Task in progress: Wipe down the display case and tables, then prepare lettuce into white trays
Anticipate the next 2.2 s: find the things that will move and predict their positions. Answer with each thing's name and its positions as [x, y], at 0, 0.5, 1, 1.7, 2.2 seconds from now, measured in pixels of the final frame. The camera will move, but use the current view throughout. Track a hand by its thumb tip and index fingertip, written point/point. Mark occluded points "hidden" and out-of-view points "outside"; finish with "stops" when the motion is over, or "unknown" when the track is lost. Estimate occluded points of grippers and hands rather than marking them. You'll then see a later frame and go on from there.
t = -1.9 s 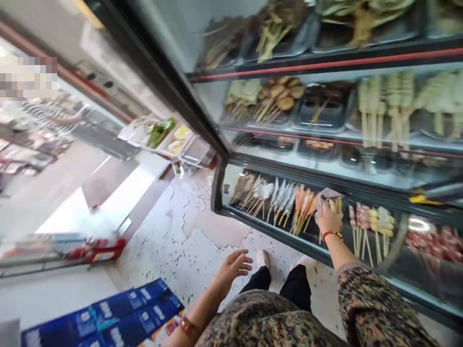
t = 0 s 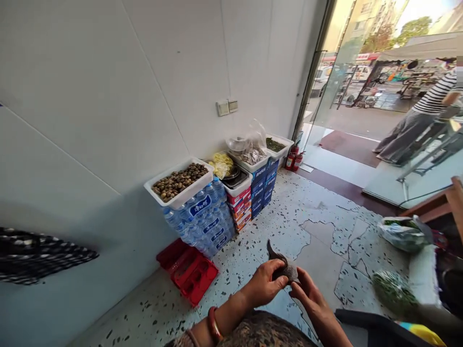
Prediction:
gray cleaning cloth: [283, 267] [252, 229] [312, 209] [417, 193] [389, 161]
left hand: [288, 282]/[291, 279] [256, 233]/[258, 230] [302, 198]/[297, 197] [414, 190]/[399, 191] [388, 152]/[389, 156]
right hand: [293, 282]/[289, 268] [261, 248]/[268, 224] [321, 214]/[315, 207] [430, 202]/[432, 193] [382, 168]/[403, 159]

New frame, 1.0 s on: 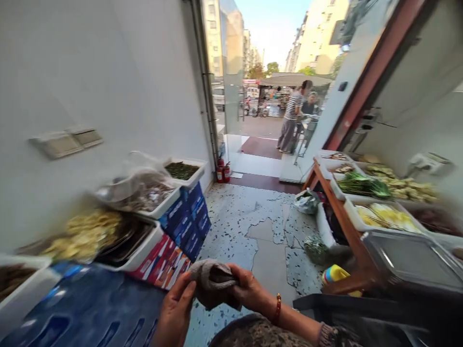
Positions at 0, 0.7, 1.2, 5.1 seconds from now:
gray cleaning cloth: [213, 282] [296, 202] [275, 175] hidden
left hand: [194, 278]/[196, 268] [294, 201]/[288, 201] [272, 168]/[275, 170] [282, 123]/[281, 129]
right hand: [224, 286]/[218, 275] [304, 210]/[303, 200] [273, 182]/[283, 170] unknown

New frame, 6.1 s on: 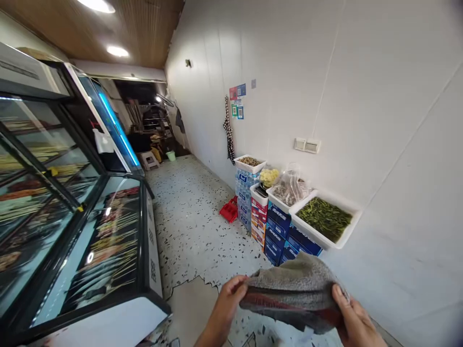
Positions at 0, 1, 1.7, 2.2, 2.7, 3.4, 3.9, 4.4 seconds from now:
gray cleaning cloth: [293, 293] [200, 187] [199, 169] [187, 162] [173, 155] [184, 144] [185, 141] [186, 140]
left hand: [250, 282]/[254, 284] [188, 187]/[194, 187] [197, 167]/[197, 167] [183, 162]/[185, 164] [171, 153]/[173, 154] [177, 146]/[178, 146] [180, 141]/[180, 142] [181, 142]/[182, 143]
right hand: [334, 308]/[323, 285] [203, 181]/[195, 177] [202, 165]/[199, 167] [187, 159]/[185, 161] [175, 153]/[174, 156] [188, 141]/[189, 142] unknown

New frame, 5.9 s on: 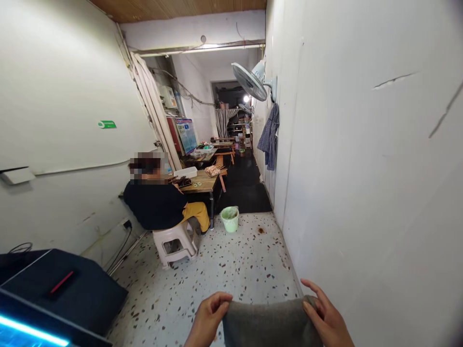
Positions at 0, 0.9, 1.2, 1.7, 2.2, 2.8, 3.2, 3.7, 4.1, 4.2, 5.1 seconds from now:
gray cleaning cloth: [269, 325] [253, 187] [257, 172] [253, 164] [244, 154] [240, 150] [239, 147] [238, 144] [238, 143] [239, 141] [235, 138]
left hand: [231, 301]/[233, 299] [239, 183]/[243, 180] [242, 175]/[245, 173] [242, 164]/[244, 164] [234, 154]/[235, 154] [232, 149]/[233, 150] [232, 146]/[233, 147] [231, 143]/[231, 143] stops
right hand: [306, 295]/[303, 279] [270, 182]/[271, 183] [269, 172]/[269, 172] [263, 161]/[262, 161] [252, 154]/[252, 155] [246, 150]/[245, 152] [244, 145]/[244, 147] [244, 144]/[244, 145] [244, 142]/[244, 143] [244, 141]/[244, 142] unknown

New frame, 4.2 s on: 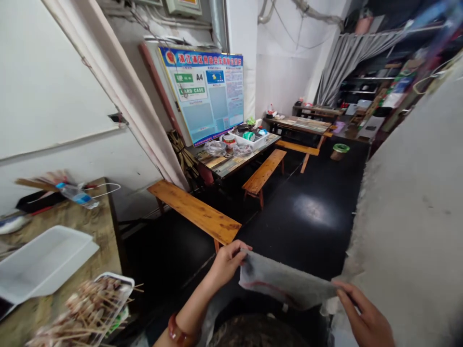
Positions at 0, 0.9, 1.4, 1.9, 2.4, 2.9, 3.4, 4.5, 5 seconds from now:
gray cleaning cloth: [284, 282] [304, 179] [303, 157] [315, 149] [297, 142] [282, 144] [245, 138] [227, 160] [224, 163]
left hand: [249, 252]/[249, 255] [281, 172]/[282, 173] [287, 150]/[288, 151] [301, 146]/[300, 148] [284, 140]/[285, 142] [273, 146]/[274, 147] [236, 142]/[236, 143] [228, 164]/[224, 161] [225, 164]/[221, 162]

